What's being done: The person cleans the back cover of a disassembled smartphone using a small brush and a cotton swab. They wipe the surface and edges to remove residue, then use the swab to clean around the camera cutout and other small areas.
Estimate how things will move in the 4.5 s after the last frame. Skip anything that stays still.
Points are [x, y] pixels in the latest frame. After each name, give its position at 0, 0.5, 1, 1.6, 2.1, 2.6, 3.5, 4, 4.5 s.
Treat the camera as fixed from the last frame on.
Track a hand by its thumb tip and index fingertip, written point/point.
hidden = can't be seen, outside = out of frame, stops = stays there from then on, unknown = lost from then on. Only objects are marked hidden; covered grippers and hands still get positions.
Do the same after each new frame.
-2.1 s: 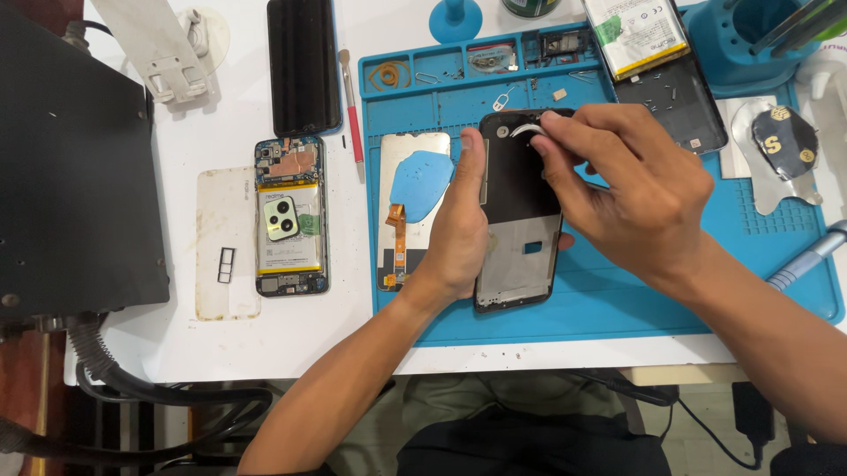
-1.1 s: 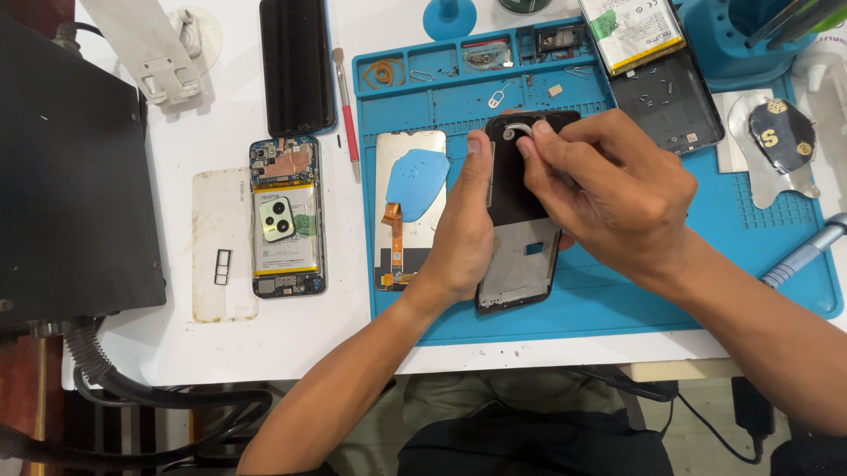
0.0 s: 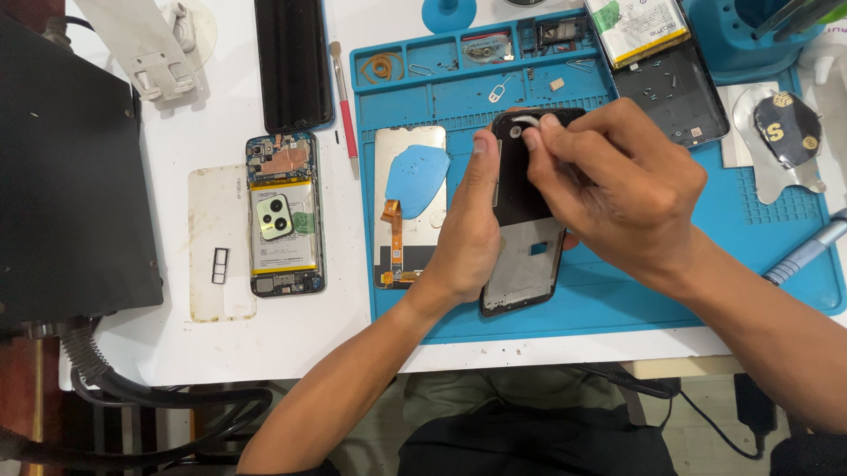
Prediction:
curved metal tweezers: [535, 123] [583, 140] [546, 196] [569, 196] [575, 202] [566, 195] [550, 140] [529, 142] [524, 143]
left hand: [474, 149]/[493, 130] [481, 155]/[525, 138] [469, 147]/[500, 122] [473, 154]/[500, 130] [475, 152]/[504, 130] [470, 152]/[501, 132] [461, 129]/[553, 153] [467, 143]/[530, 136] [473, 153]/[509, 126]
right hand: [530, 132]/[543, 131] [554, 115]/[573, 115] [534, 164]/[507, 127] [522, 157]/[520, 135] [523, 161]/[516, 129] [521, 158]/[514, 135] [542, 153]/[538, 114] [524, 158]/[537, 142] [521, 161]/[534, 150]

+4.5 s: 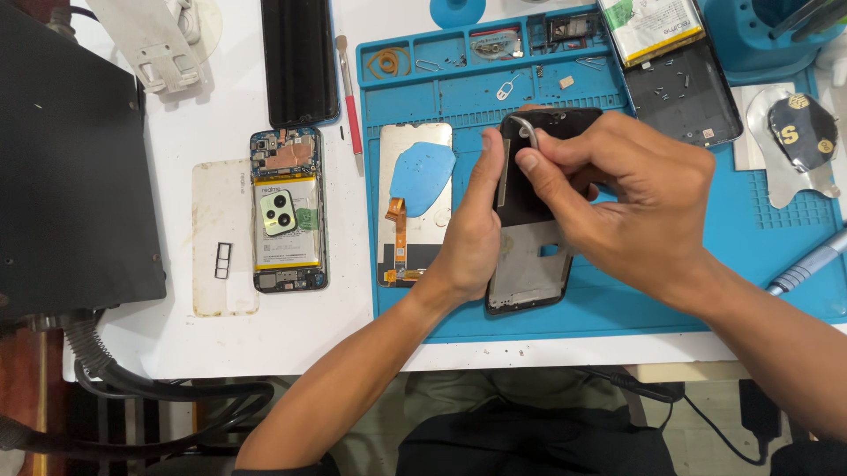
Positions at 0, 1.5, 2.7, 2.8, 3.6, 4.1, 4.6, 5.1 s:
black and silver phone frame: [535, 217] [495, 174] [499, 178] [502, 181] [499, 179] [502, 178] [500, 178] [514, 200]
curved metal tweezers: [535, 139] [488, 216] [489, 213] [491, 218] [487, 213] [495, 205] [505, 209] [501, 209]
left hand: [482, 148]/[518, 122] [413, 102]/[518, 101] [423, 108]/[526, 110] [424, 108]/[527, 111] [425, 109]/[526, 111] [425, 108]/[528, 112] [425, 104]/[528, 112] [480, 113]/[545, 151]
right hand: [531, 157]/[545, 146] [504, 240]/[500, 219] [504, 238]/[514, 228] [505, 238]/[518, 231] [510, 233]/[508, 224] [509, 231]/[509, 222] [503, 225]/[518, 218] [525, 222]/[509, 202]

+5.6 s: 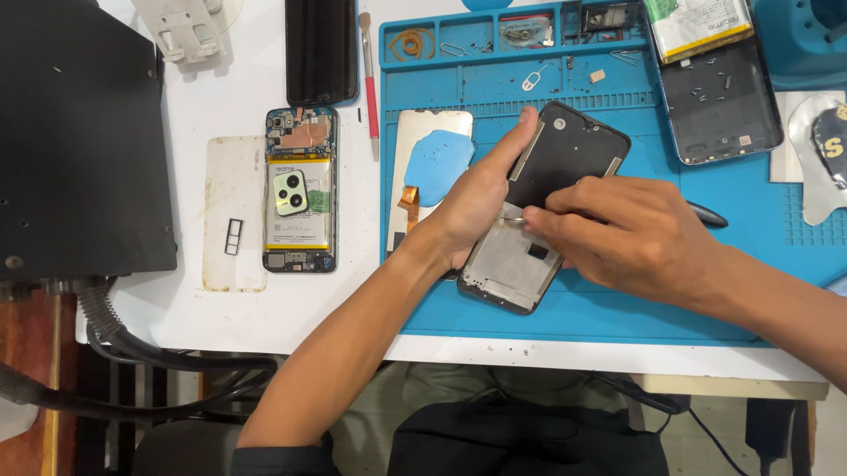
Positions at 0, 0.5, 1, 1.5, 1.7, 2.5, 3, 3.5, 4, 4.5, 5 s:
curved metal tweezers: [520, 219] [516, 221] [515, 226] [522, 209] [523, 208] [519, 236] [494, 281] [492, 279] [496, 281] [502, 265] [510, 244]
left hand: [524, 116]/[578, 157] [512, 108]/[572, 130] [501, 107]/[559, 123] [502, 109]/[561, 125] [505, 108]/[570, 128] [464, 94]/[578, 111] [488, 97]/[589, 121] [492, 97]/[593, 118] [497, 99]/[595, 125] [492, 102]/[587, 126] [491, 109]/[588, 129]
right hand: [539, 233]/[537, 219] [538, 234]/[532, 215] [542, 235]/[528, 219] [541, 231]/[533, 215] [543, 231]/[534, 213] [531, 252]/[535, 235] [521, 288]/[506, 270] [520, 290]/[505, 273] [518, 292]/[508, 276] [529, 281]/[511, 259] [528, 267]/[523, 252]

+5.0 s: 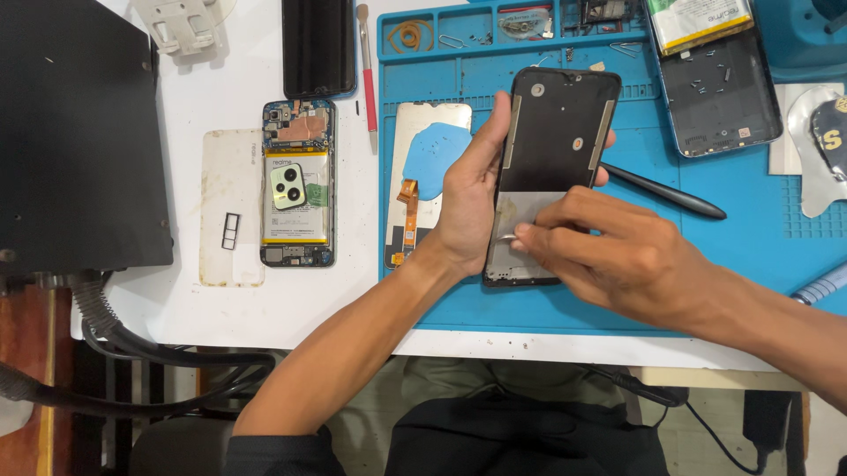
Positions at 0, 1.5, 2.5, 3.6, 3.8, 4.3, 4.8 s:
black and silver phone frame: [548, 182] [541, 183] [562, 214] [535, 177] [533, 176] [543, 181] [547, 182]
curved metal tweezers: [512, 237] [515, 231] [568, 150] [551, 216] [648, 105] [636, 90] [638, 87]
left hand: [494, 101]/[591, 121] [475, 104]/[573, 109] [500, 145]/[574, 128] [464, 103]/[558, 85] [475, 96]/[564, 76] [492, 110]/[553, 64] [494, 108]/[557, 64]
right hand: [530, 260]/[525, 245] [526, 253]/[528, 236] [567, 173]/[583, 153] [561, 237]/[582, 235] [635, 122]/[664, 121] [624, 101]/[650, 101] [625, 94]/[656, 101]

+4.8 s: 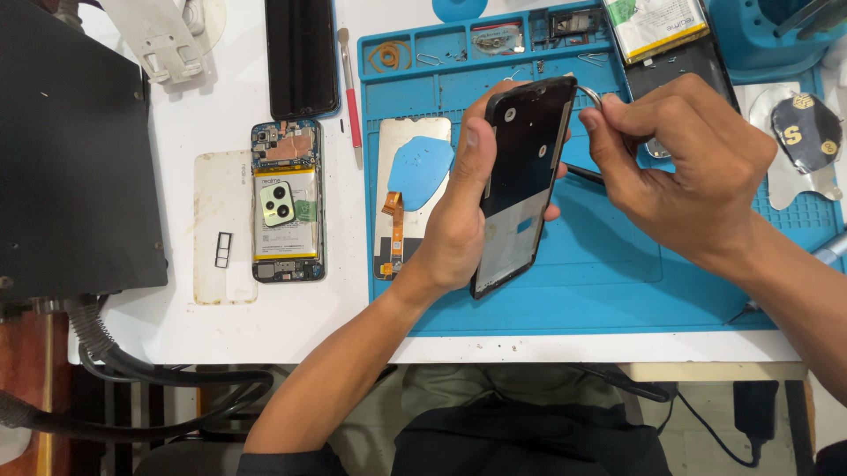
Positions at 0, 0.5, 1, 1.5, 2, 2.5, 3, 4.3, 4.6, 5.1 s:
black and silver phone frame: [520, 193] [521, 194] [521, 195] [514, 193] [508, 189] [502, 186] [503, 182] [493, 186] stops
curved metal tweezers: [598, 102] [599, 98] [592, 114] [561, 160] [555, 202] [542, 246] [573, 192] [562, 196] [561, 197] [544, 196]
left hand: [464, 127]/[525, 83] [475, 136]/[529, 83] [480, 139]/[528, 85] [467, 126]/[518, 85] [457, 124]/[512, 93] [445, 117]/[522, 106] [442, 114]/[520, 98] [495, 94]/[499, 78] [485, 91]/[511, 100] [488, 100]/[509, 102]
right hand: [587, 109]/[615, 114] [597, 112]/[610, 115] [581, 119]/[600, 132] [560, 180]/[582, 184] [549, 219]/[571, 223] [547, 271]/[556, 263] [559, 207]/[577, 191] [543, 208]/[547, 188] [540, 211]/[552, 191] [536, 207]/[560, 204]

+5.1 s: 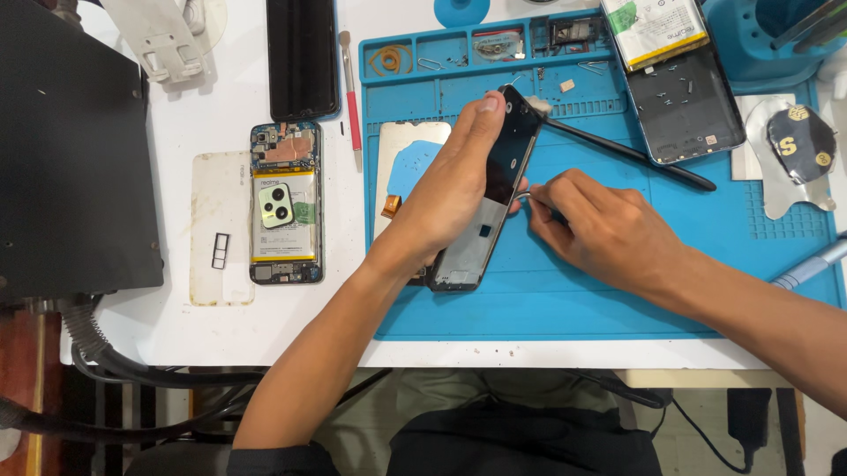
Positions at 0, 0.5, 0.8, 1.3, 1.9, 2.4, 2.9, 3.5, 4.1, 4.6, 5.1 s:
curved metal tweezers: [540, 201] [541, 197] [544, 195] [538, 195] [524, 193] [519, 205] [518, 206] [519, 208] [541, 212] [518, 209] [506, 230]
left hand: [486, 105]/[507, 108] [487, 94]/[516, 106] [482, 94]/[510, 94] [489, 96]/[516, 104] [495, 104]/[515, 101] [493, 106]/[510, 107] [499, 106]/[516, 104] [500, 107]/[518, 106] [503, 108]/[520, 106] [506, 109]/[523, 112] [507, 111]/[525, 113]
right hand: [532, 212]/[556, 209] [530, 210]/[558, 208] [530, 206]/[555, 201] [533, 208]/[564, 209] [535, 214]/[554, 215] [533, 226]/[541, 222] [534, 227]/[544, 223] [535, 227]/[553, 224] [525, 231]/[536, 213] [531, 233]/[534, 223] [526, 251]/[521, 235]

